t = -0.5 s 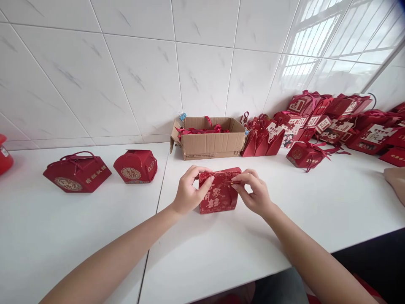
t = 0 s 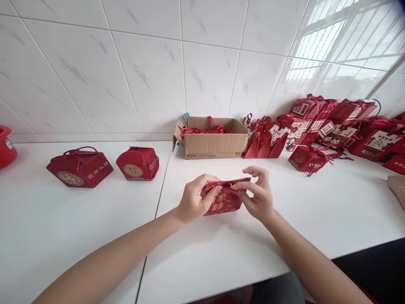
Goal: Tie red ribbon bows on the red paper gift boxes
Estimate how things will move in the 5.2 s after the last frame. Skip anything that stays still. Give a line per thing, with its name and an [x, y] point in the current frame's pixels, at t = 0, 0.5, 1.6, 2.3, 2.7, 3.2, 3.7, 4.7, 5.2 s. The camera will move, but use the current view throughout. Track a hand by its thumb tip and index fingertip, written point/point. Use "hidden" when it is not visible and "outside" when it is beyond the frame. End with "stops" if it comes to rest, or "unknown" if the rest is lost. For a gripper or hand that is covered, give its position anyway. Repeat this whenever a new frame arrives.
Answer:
red floral gift bag with gold characters: [223, 198] [224, 201] [228, 200] [227, 184] [227, 183] [221, 193] [221, 191] [225, 202] [227, 208]
red strap handle: [238, 182] [235, 190] [235, 196] [238, 199] [232, 204] [243, 189] [236, 191] [241, 189] [243, 195]
left hand: [220, 188]/[222, 185] [220, 193]/[225, 190] [221, 195]/[227, 193] [228, 196]/[233, 196] [226, 193]/[228, 199] [211, 177]/[202, 184] [215, 183]/[211, 178] [222, 191]/[228, 191] [233, 200]/[228, 197]
right hand: [240, 185]/[232, 189] [241, 190]/[236, 192] [243, 194]/[240, 197] [238, 201]/[231, 205] [238, 200]/[228, 205] [246, 185]/[240, 189] [241, 189]/[232, 194] [240, 186]/[238, 186] [237, 195]/[241, 193]

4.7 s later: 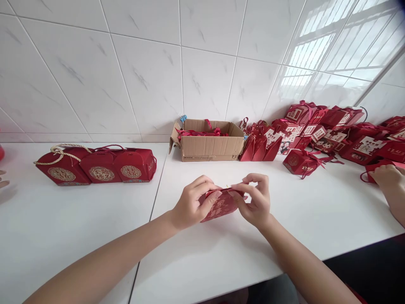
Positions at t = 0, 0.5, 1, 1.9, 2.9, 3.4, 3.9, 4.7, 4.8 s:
red floral gift bag with gold characters: [221, 204] [223, 211] [209, 194] [224, 206] [221, 199] stops
red strap handle: [237, 191] [238, 197] [221, 180] [246, 198] [242, 202] stops
left hand: [218, 193]/[224, 193] [229, 202]/[224, 199] [210, 176]/[203, 178] [234, 225]/[232, 228] [229, 208]/[226, 206] [230, 208]/[226, 206] [230, 208]/[228, 202] stops
right hand: [236, 188]/[233, 188] [232, 197]/[237, 195] [227, 193]/[228, 181] [246, 190]/[250, 177] [242, 200]/[236, 196] [243, 200]/[236, 197] [242, 205]/[235, 202] [237, 206]/[232, 199] [238, 203]/[232, 200]

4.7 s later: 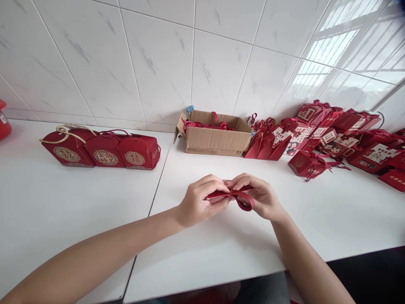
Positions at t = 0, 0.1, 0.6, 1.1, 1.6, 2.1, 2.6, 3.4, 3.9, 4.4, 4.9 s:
red floral gift bag with gold characters: [225, 191] [225, 191] [226, 191] [226, 190] [224, 193] [226, 196] [224, 204] [232, 209] stops
red strap handle: [244, 200] [244, 199] [246, 196] [246, 197] [242, 192] [245, 196] [240, 184] [240, 181] [243, 181] [241, 176] [243, 176]
left hand: [232, 200]/[233, 194] [231, 199]/[233, 194] [231, 197]/[239, 182] [231, 198]/[233, 192] [227, 193]/[230, 191] [226, 195]/[231, 193] [228, 187]/[226, 188] [233, 204]/[229, 190] stops
right hand: [240, 200]/[236, 192] [241, 197]/[236, 193] [238, 191]/[235, 192] [237, 193]/[234, 193] [233, 195]/[233, 188] [229, 196]/[235, 194] [232, 190]/[234, 187] [239, 187]/[236, 184] [253, 180]/[252, 173] [249, 186]/[237, 183] [245, 190]/[241, 184]

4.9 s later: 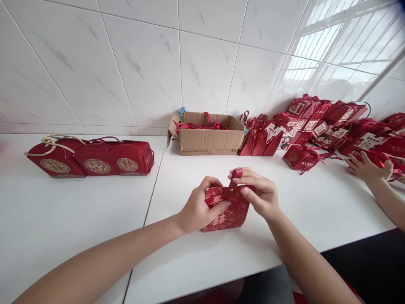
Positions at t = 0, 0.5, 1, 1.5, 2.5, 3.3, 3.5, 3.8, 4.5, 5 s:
red floral gift bag with gold characters: [226, 209] [222, 204] [222, 204] [222, 204] [236, 178] [280, 155] stops
red strap handle: [236, 177] [231, 174] [232, 175] [234, 182] [248, 157] hidden hidden hidden [292, 137] [292, 137]
left hand: [228, 202]/[221, 190] [222, 195]/[215, 181] [224, 196]/[215, 178] [224, 196]/[215, 178] [214, 195]/[204, 166] [209, 194]/[211, 173] [209, 193]/[210, 173] [209, 193]/[209, 174] [210, 195]/[208, 172] [149, 149]/[123, 140]
right hand: [239, 190]/[234, 185] [226, 188]/[227, 179] [225, 188]/[227, 182] [227, 187]/[229, 186] [243, 163]/[246, 161] [277, 155]/[298, 155] [276, 152]/[296, 152] [276, 151]/[296, 151] [287, 164]/[306, 164] [287, 164]/[304, 165]

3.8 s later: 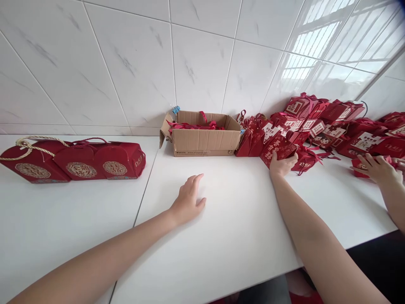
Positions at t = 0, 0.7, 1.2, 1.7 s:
red gift box with red cord handles: [121, 160] [121, 160] [123, 163] [137, 159]
left hand: [202, 198]/[203, 177] [204, 200]/[202, 175] [138, 151]/[109, 142] [150, 160]/[125, 143]
right hand: [273, 152]/[293, 152] [284, 166]/[303, 166] stops

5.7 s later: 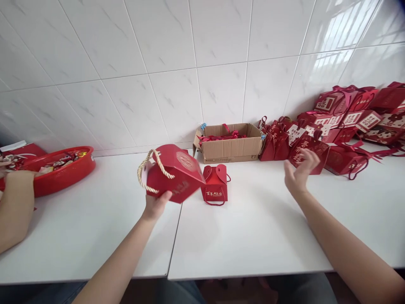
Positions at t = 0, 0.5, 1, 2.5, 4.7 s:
red gift box with red cord handles: [215, 184] [215, 184] [216, 180] [173, 176] [173, 176]
red gift box with gold rope handles: [175, 173] [257, 206] [257, 206] [242, 198] [223, 187]
left hand: [174, 188]/[160, 166] [254, 238]/[234, 187] [224, 181]/[212, 164] [229, 188]/[225, 177] [206, 172]/[213, 177]
right hand: [286, 162]/[300, 150] [272, 165]/[281, 153] [271, 166]/[277, 154] [257, 203]/[253, 197] [225, 135]/[227, 134]

